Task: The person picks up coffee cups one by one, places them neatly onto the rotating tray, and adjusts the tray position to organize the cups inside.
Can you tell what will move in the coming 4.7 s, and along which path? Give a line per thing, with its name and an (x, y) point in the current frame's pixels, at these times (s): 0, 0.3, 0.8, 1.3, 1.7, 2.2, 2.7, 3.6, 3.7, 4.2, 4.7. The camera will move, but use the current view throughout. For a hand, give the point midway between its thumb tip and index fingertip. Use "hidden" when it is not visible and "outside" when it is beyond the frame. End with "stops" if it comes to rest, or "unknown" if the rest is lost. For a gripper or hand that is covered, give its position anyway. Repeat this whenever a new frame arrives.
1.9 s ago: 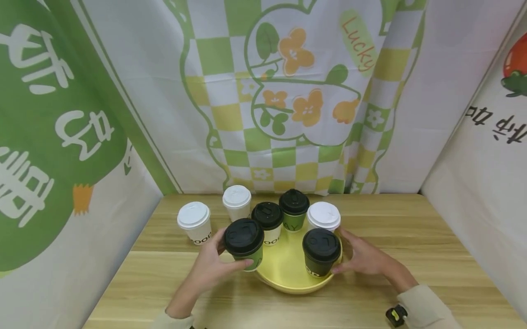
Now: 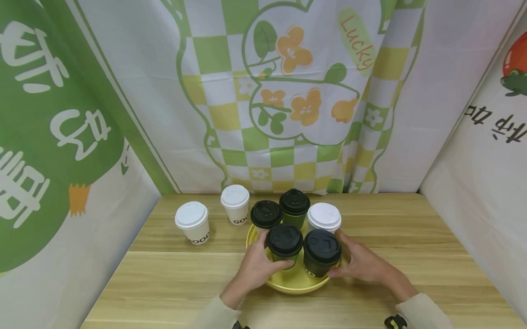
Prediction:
green coffee cup with black lid: (285, 246) (288, 244) (289, 243) (294, 238) stops
white coffee cup with white lid: (194, 223) (194, 223) (194, 223) (194, 223) (194, 223) (194, 223) (194, 223) (194, 223) (195, 223) (196, 223) (207, 224)
left hand: (278, 242) (281, 240) (280, 244) (283, 243) (281, 243) (228, 233) (174, 233) (187, 221) (187, 222) (189, 220) (201, 223)

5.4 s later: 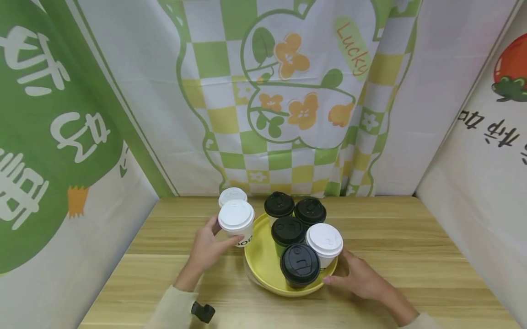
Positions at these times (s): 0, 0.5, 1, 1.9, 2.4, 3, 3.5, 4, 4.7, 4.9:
white coffee cup with white lid: (237, 223) (251, 222) (258, 222) (258, 228) (269, 215) stops
white coffee cup with white lid: (233, 198) (233, 198) (233, 198) (233, 198) (233, 198) (233, 198) (233, 208) stops
left hand: (229, 222) (242, 220) (248, 219) (250, 227) (235, 229) (219, 221) (225, 207) stops
right hand: (318, 255) (318, 256) (319, 255) (318, 256) (318, 255) (333, 255) (327, 242) (325, 246) stops

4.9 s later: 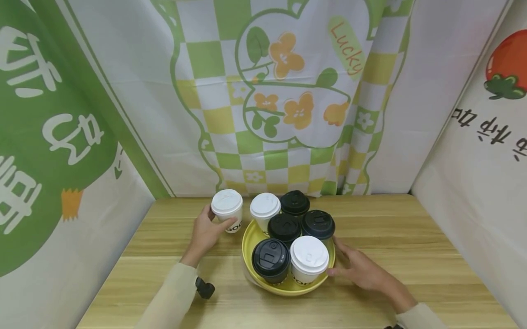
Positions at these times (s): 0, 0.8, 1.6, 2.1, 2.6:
white coffee cup with white lid: (228, 210) (230, 219) (246, 226) (249, 228) (251, 230)
left hand: (222, 208) (223, 217) (237, 224) (240, 226) (242, 229)

